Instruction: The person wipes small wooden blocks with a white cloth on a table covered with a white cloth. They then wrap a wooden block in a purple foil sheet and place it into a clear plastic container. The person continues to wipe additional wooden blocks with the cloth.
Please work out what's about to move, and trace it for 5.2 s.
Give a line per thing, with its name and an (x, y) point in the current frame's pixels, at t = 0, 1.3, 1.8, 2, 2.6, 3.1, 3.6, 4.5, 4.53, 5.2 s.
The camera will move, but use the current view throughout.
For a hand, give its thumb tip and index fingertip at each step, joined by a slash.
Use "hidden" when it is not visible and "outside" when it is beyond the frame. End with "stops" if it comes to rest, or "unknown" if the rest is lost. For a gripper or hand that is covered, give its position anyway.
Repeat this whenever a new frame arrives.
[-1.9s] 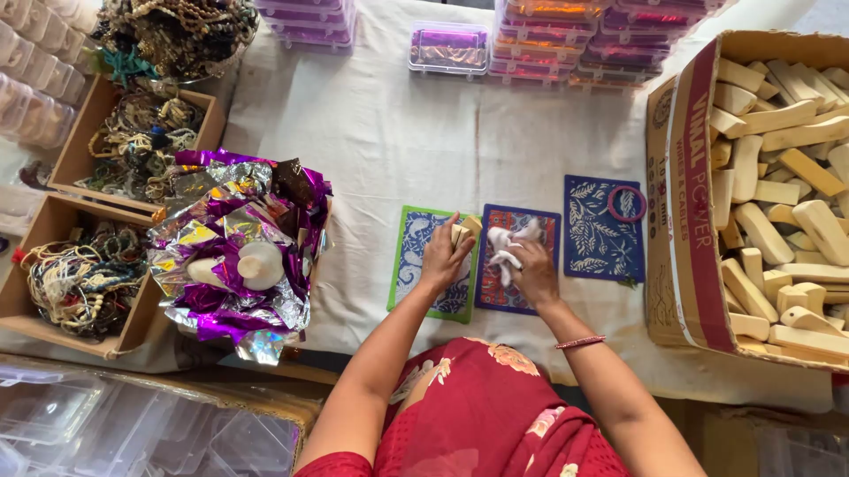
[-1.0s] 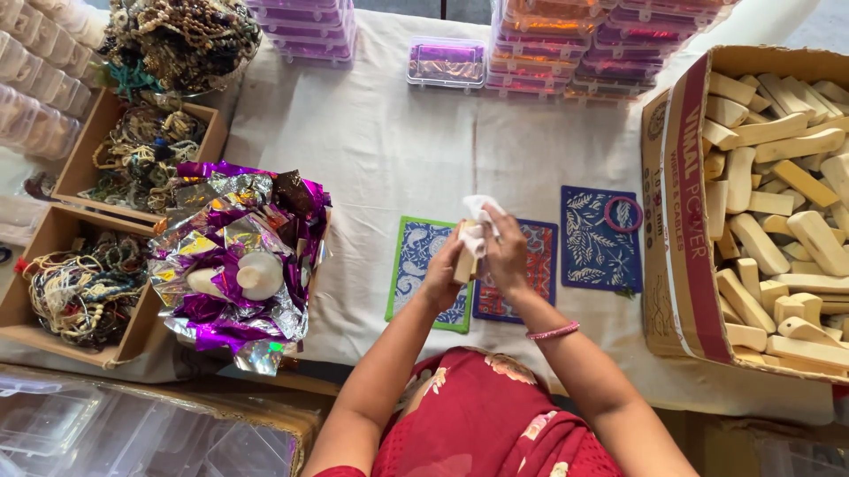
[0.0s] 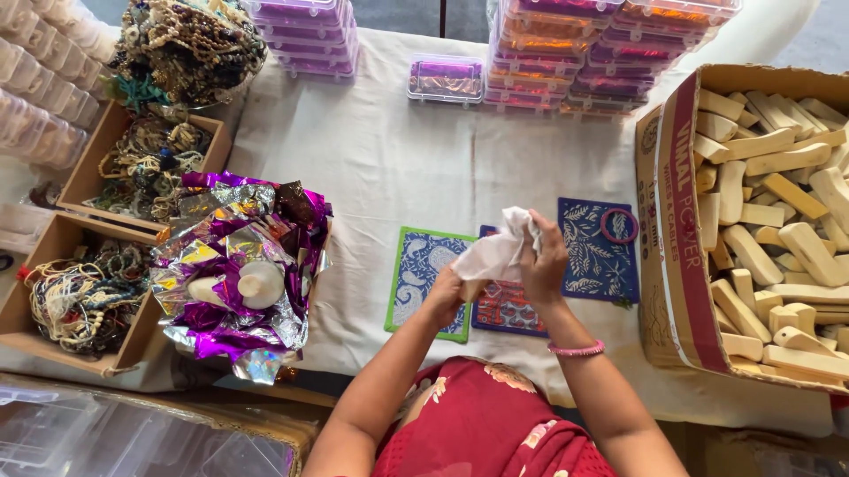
white wiping cloth: (496, 252) (490, 250) (483, 238) (462, 272) (483, 245) (509, 280) (455, 296) (455, 261) (457, 255) (477, 242)
pair of small wooden blocks: (472, 285) (466, 250) (468, 238) (469, 232) (476, 225) (496, 265) (435, 243) (455, 226) (460, 222) (454, 230)
left hand: (473, 260)/(487, 256) (460, 242)/(462, 244) (465, 238)/(485, 233) (446, 230)/(476, 225) (466, 234)/(486, 229) (501, 275)/(500, 248) (430, 235)/(453, 236) (443, 225)/(472, 229) (447, 227)/(472, 226) (464, 241)/(481, 235)
right hand: (518, 231)/(523, 220) (479, 263)/(487, 242) (475, 250)/(479, 220) (463, 287)/(456, 267) (460, 273)/(474, 237) (480, 233)/(459, 252) (457, 286)/(437, 269) (434, 283)/(435, 252) (438, 271)/(442, 241) (465, 233)/(472, 210)

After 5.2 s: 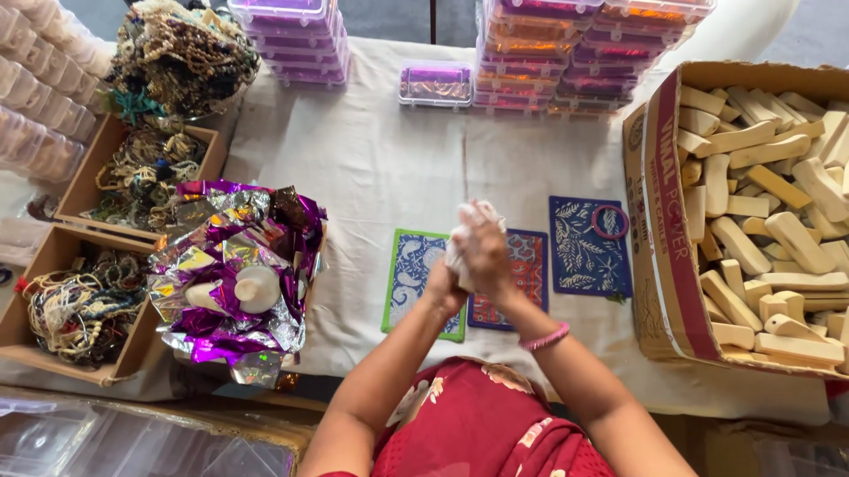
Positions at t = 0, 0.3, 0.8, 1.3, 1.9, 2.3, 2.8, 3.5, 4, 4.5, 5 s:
white wiping cloth: (470, 242) (463, 250) (510, 218) (508, 221) (485, 263) (469, 283) (467, 285) (483, 277) (473, 269) (476, 248) (488, 258)
pair of small wooden blocks: (447, 232) (445, 235) (481, 246) (469, 249) (454, 254) (441, 253) (448, 260) (462, 267) (467, 296) (473, 282) (479, 269)
left hand: (457, 243)/(475, 236) (443, 235)/(440, 225) (469, 249)/(469, 249) (460, 242)/(463, 241) (444, 241)/(445, 234) (436, 239)/(461, 238) (440, 252)/(466, 248) (455, 251)/(449, 231) (456, 256)/(481, 255) (474, 272)/(471, 254) (458, 280)/(446, 245)
right hand: (457, 235)/(464, 211) (459, 259)/(460, 242) (508, 232)/(513, 216) (503, 228)/(514, 208) (481, 262)/(483, 247) (477, 284)/(462, 269) (464, 289)/(464, 252) (481, 269)/(486, 251) (470, 268)/(469, 242) (478, 246)/(482, 224) (452, 276)/(453, 249)

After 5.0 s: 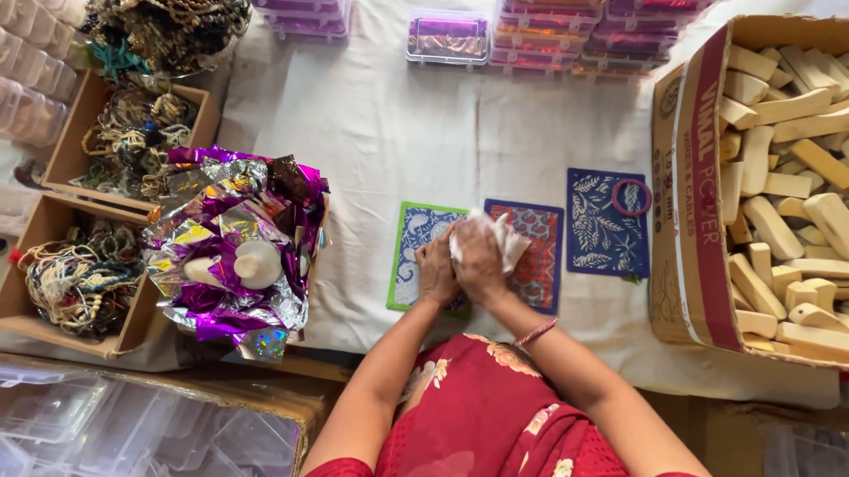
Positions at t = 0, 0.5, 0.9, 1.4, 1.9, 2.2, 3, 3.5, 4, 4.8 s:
white wiping cloth: (494, 237) (488, 245) (478, 237) (484, 242) (476, 235) (484, 219) (473, 246) (470, 234) (485, 239) (517, 199)
pair of small wooden blocks: (484, 248) (490, 235) hidden hidden hidden (472, 250) (467, 252) (464, 253) (469, 251) (479, 247)
left hand: (461, 259)/(450, 223) (464, 259)/(442, 223) (470, 268)/(460, 243) (472, 271)/(458, 240) (467, 268)/(452, 239) (479, 267)/(458, 246) (454, 253)/(446, 241) (471, 264)/(456, 243) (479, 219)/(498, 222) (472, 236)/(487, 226)
right hand: (455, 255)/(457, 227) (451, 260)/(456, 239) (467, 232)/(479, 211) (468, 244)/(473, 225) (471, 237)/(473, 211) (494, 221)/(498, 214) (460, 253)/(466, 233) (473, 247)/(475, 226) (491, 218)/(498, 195) (517, 212)/(516, 193)

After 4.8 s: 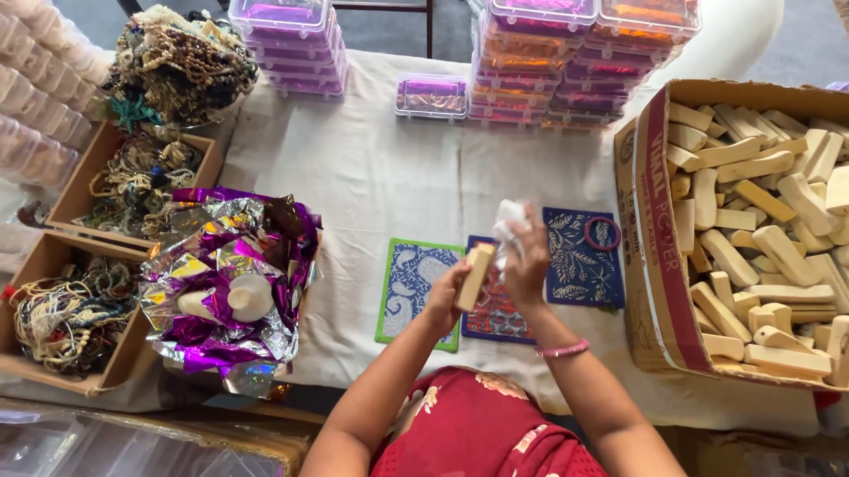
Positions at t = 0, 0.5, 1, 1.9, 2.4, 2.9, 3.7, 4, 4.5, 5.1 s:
white wiping cloth: (509, 229) (494, 240) (483, 286) (476, 263) (467, 265) (478, 272) (502, 261) (479, 259) (467, 289) (466, 260)
pair of small wooden blocks: (474, 276) (473, 280) (458, 271) hidden hidden hidden (475, 279) (475, 270) (474, 254) hidden
left hand: (467, 265)/(481, 256) (463, 270)/(481, 266) (458, 264)/(443, 256) (463, 259)/(492, 258) (473, 258)/(493, 240) (470, 264)/(488, 261) (472, 266)/(483, 255) (478, 268)/(484, 265) (462, 249)/(467, 241) (472, 263)/(490, 261)
right hand: (509, 242)/(508, 224) (500, 236)/(503, 226) (477, 263)/(477, 262) (466, 265)/(466, 241) (462, 270)/(460, 255) (468, 279)/(473, 258) (513, 247)/(521, 243) (476, 263)/(483, 249) (462, 281)/(473, 270) (466, 267)/(467, 250)

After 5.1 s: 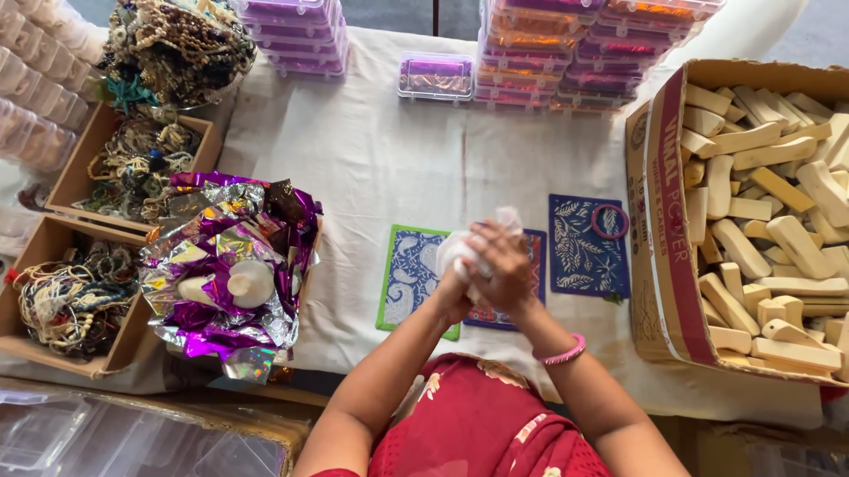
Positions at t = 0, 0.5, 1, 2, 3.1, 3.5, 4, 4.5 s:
white wiping cloth: (468, 249) (472, 250) (467, 268) (508, 229) (514, 250) (509, 260) (486, 248) (477, 265)
pair of small wooden blocks: hidden hidden hidden (484, 269) (493, 252) (482, 264) (481, 246) (481, 229)
left hand: (475, 252)/(493, 251) (466, 249)/(487, 240) (467, 243)/(485, 233) (481, 250)/(493, 236) (490, 254)/(492, 246) (500, 269)/(494, 255) (485, 240)/(487, 243) (464, 227)/(475, 217)
right hand: (468, 256)/(470, 239) (461, 265)/(464, 243) (445, 277)/(459, 270) (499, 216)/(505, 211) (494, 227)/(475, 234) (494, 225)/(482, 230) (491, 240)/(491, 215) (471, 271)/(467, 254)

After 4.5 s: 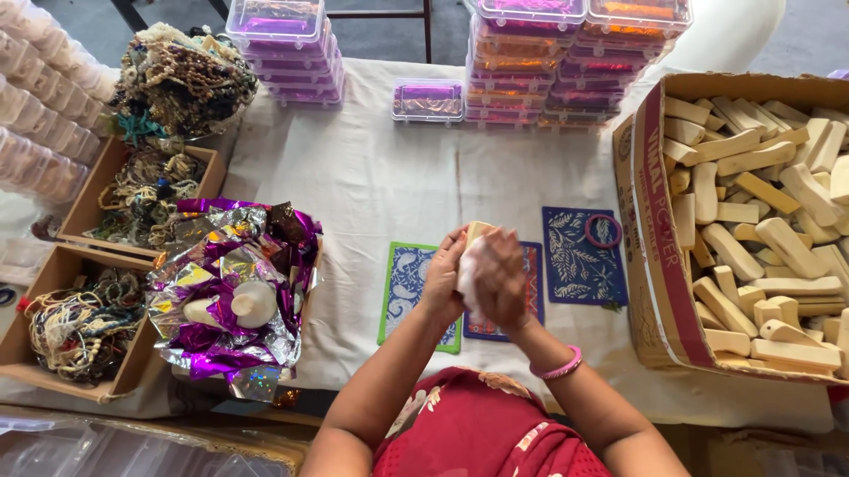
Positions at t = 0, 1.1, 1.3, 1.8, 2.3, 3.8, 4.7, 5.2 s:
white wiping cloth: (474, 272) (478, 256) (494, 239) (486, 274) (478, 252) (491, 279) stops
pair of small wooden blocks: (478, 237) (490, 269) (492, 275) (454, 252) hidden (425, 286) (441, 278) (441, 278)
purple and silver foil sheet: (236, 286) (236, 286) (236, 286) (236, 286) (236, 286) (216, 301) (216, 290) (231, 286)
left hand: (461, 236)/(471, 226) (463, 247)/(476, 232) (488, 253)/(495, 236) (456, 246)/(437, 225) (457, 248)/(481, 241) (288, 285)/(271, 273) (251, 307)/(225, 313) (244, 307)/(216, 313)
right hand: (469, 277)/(464, 261) (462, 269)/(461, 251) (497, 227)/(490, 225) (477, 274)/(478, 252) (468, 271)/(483, 242) (411, 270)/(406, 257) (279, 284)/(279, 265) (313, 241)/(298, 237)

